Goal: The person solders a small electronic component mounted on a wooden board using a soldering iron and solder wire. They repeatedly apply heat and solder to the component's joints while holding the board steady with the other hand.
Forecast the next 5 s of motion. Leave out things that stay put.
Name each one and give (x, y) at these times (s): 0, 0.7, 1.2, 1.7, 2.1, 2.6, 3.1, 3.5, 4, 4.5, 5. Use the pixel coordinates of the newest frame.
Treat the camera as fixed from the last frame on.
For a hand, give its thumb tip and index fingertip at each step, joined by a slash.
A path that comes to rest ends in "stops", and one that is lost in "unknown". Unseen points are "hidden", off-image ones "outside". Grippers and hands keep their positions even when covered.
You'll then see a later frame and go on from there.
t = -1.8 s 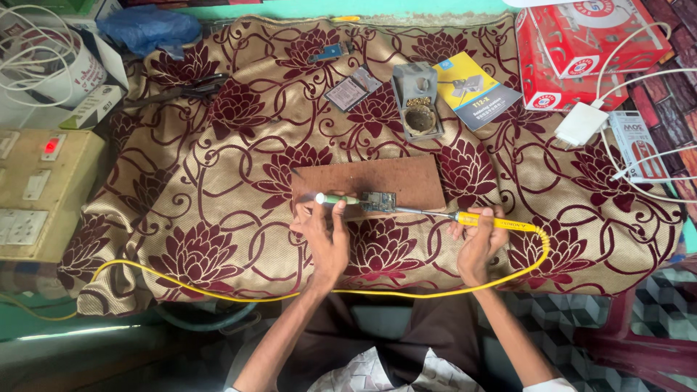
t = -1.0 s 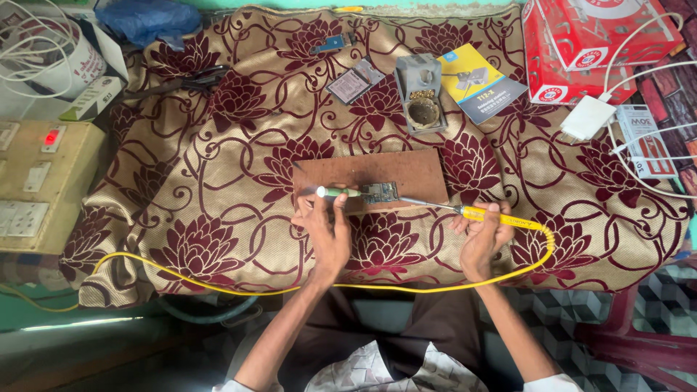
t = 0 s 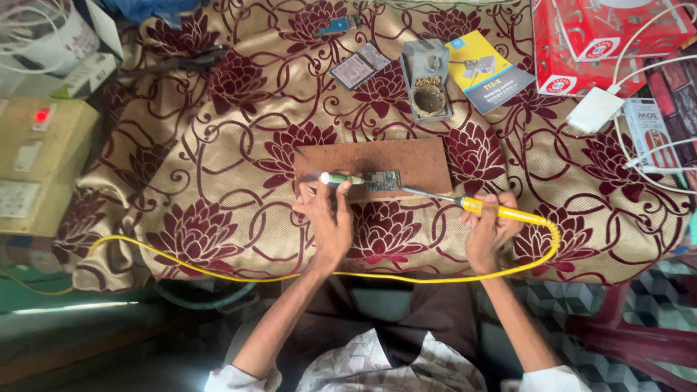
yellow soldering iron: (473, 205) (443, 173) (452, 177) (449, 171) (451, 197) (436, 208) (453, 210) (447, 198) (438, 205) (477, 184) (479, 122)
right hand: (488, 196)/(485, 207) (436, 155)/(439, 176) (451, 165)/(455, 179) (457, 164)/(453, 169) (468, 192)/(453, 191) (446, 204)/(436, 202) (467, 214)/(456, 206) (461, 198)/(450, 191) (446, 205)/(440, 203) (488, 189)/(485, 180) (481, 125)/(483, 116)

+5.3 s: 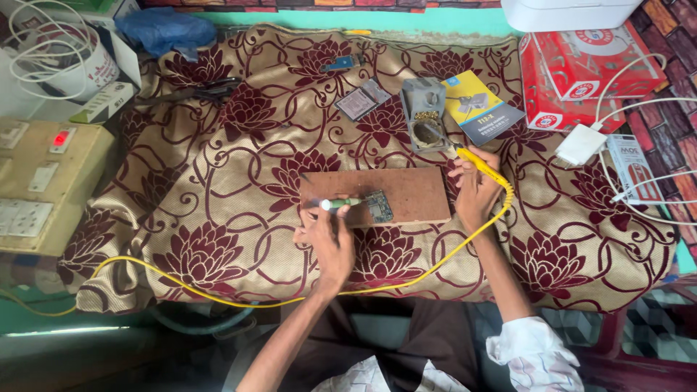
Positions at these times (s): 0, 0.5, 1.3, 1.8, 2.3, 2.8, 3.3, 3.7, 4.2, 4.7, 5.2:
yellow soldering iron: (466, 155) (466, 152) (469, 223) (463, 227) (466, 226) (477, 222) (469, 228) (448, 227) (446, 227) stops
green screwdriver with white cap: (344, 203) (344, 203) (338, 202) (339, 202) (340, 203) (341, 202) (338, 195) (339, 197) (328, 192) (334, 156) (334, 156)
left hand: (342, 211)/(348, 200) (343, 210)/(347, 199) (339, 211)/(341, 199) (341, 206)/(341, 198) (342, 205)/(340, 199) (342, 209)/(341, 199) (343, 197)/(327, 201) (344, 204)/(333, 208) (337, 199)/(317, 208) (421, 151)/(396, 146) (445, 150)/(413, 113)
right hand: (465, 159)/(470, 149) (464, 157)/(466, 148) (483, 230)/(477, 217) (472, 235)/(470, 224) (480, 235)/(473, 223) (499, 221)/(484, 218) (490, 225)/(477, 222) (459, 229)/(453, 222) (457, 228)/(450, 223) (453, 228)/(447, 223) (451, 232)/(446, 226)

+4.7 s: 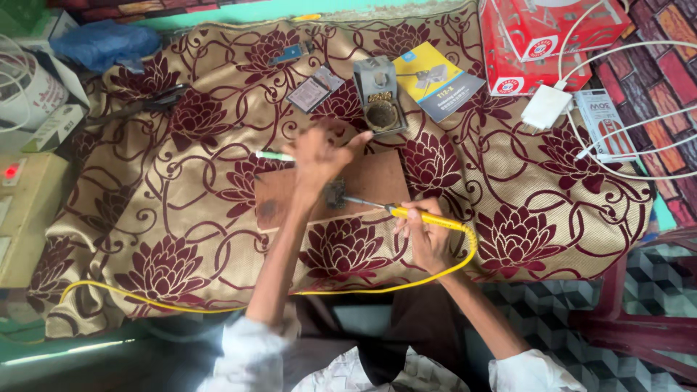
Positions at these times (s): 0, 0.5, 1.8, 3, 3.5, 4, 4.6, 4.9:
yellow soldering iron: (403, 212) (402, 215) (401, 216) (427, 224) (436, 228) (404, 219) stops
round flux tin: (381, 115) (383, 115) (384, 75) (425, 112) (426, 161) (409, 151) (381, 112) (382, 115)
left hand: (366, 138)/(344, 135) (397, 132)/(360, 98) (392, 108)/(323, 42) (425, 161)/(356, 64) (414, 197)/(395, 182) (408, 186)/(378, 148) (385, 132)/(354, 94) (395, 137)/(352, 88)
right hand: (412, 213)/(406, 208) (410, 217)/(405, 211) (409, 219)/(404, 212) (411, 221)/(413, 222) (408, 219)/(411, 217) stops

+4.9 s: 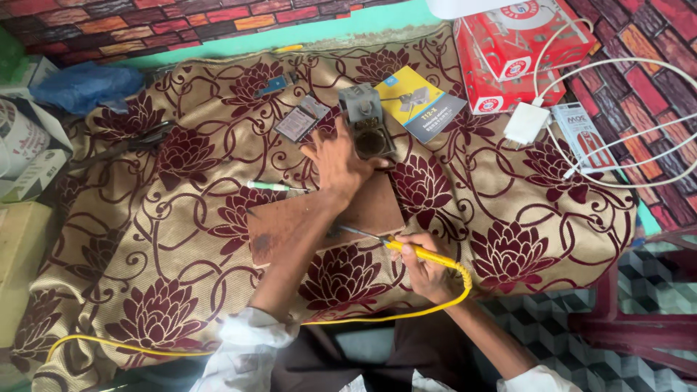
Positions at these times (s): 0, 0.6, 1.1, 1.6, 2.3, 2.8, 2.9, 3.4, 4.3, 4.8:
yellow soldering iron: (397, 246) (416, 232) stops
green screwdriver with white cap: (273, 186) (273, 186) (274, 192) (264, 207) (287, 235) (294, 230) (285, 229) (288, 237) (296, 247) (302, 252)
left hand: (385, 163)/(339, 119) (248, 240)/(241, 201) (252, 193)/(266, 180) (251, 203)/(252, 202) (261, 233)/(277, 229) (270, 236)/(279, 228) (264, 232)/(274, 226) (266, 237)/(279, 229) (286, 247)/(295, 240) (295, 250)/(301, 246)
right hand: (405, 247)/(403, 241) (430, 237)/(422, 224) (421, 236)/(414, 223) (424, 234)/(415, 223) (423, 234)/(412, 227) (427, 232)/(415, 227) (429, 232)/(417, 228) (429, 229)/(414, 226) stops

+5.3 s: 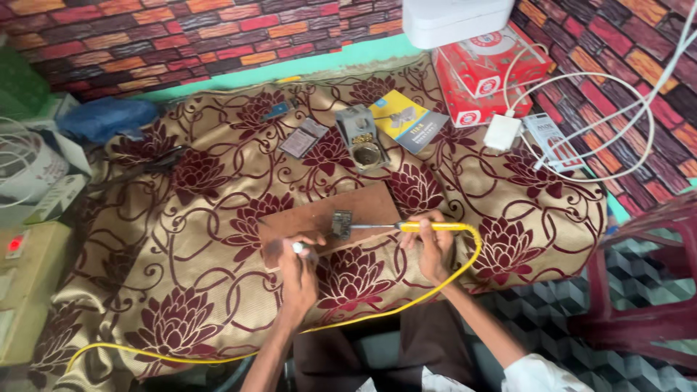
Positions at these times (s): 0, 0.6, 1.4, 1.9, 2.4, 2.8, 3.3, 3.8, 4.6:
yellow soldering iron: (411, 226) (413, 163) (418, 190) (419, 228) (420, 231) stops
left hand: (302, 241)/(312, 239) (304, 242)/(311, 238) (304, 238)/(309, 235) (311, 249)/(319, 247) (313, 256)/(323, 250) (312, 247)/(320, 245) (306, 249)/(316, 246) (298, 241)/(307, 236) (296, 233)/(305, 231)
right hand: (423, 216)/(412, 218) (421, 157)/(415, 150) (430, 183)/(420, 176) (436, 219)/(423, 219) (440, 224)/(425, 223) (440, 226)/(426, 225) (441, 226)/(425, 226) (440, 223)/(424, 222) (446, 226)/(429, 223)

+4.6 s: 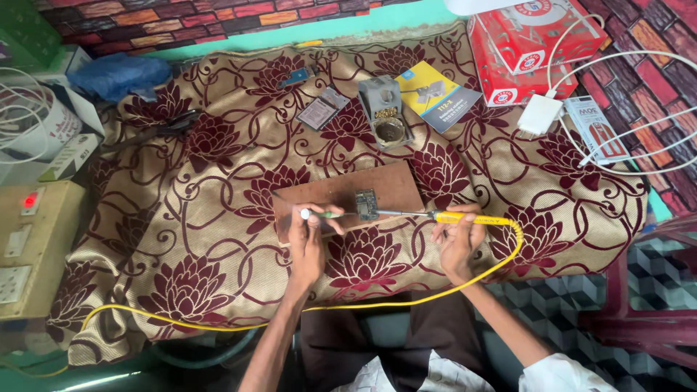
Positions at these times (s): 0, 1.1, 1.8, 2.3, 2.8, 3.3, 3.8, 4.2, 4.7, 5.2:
yellow soldering iron: (446, 218) (449, 217) (444, 218) (442, 216) (441, 219) (440, 219) (448, 218) (444, 216) (437, 216) (446, 200)
right hand: (472, 212)/(453, 208) (475, 213)/(453, 210) (468, 215)/(450, 211) (465, 215)/(447, 208) (464, 214)/(447, 211) (462, 212)/(445, 210) (473, 213)/(455, 209) (464, 213)/(449, 209) (452, 220)/(442, 209) (466, 196)/(448, 196)

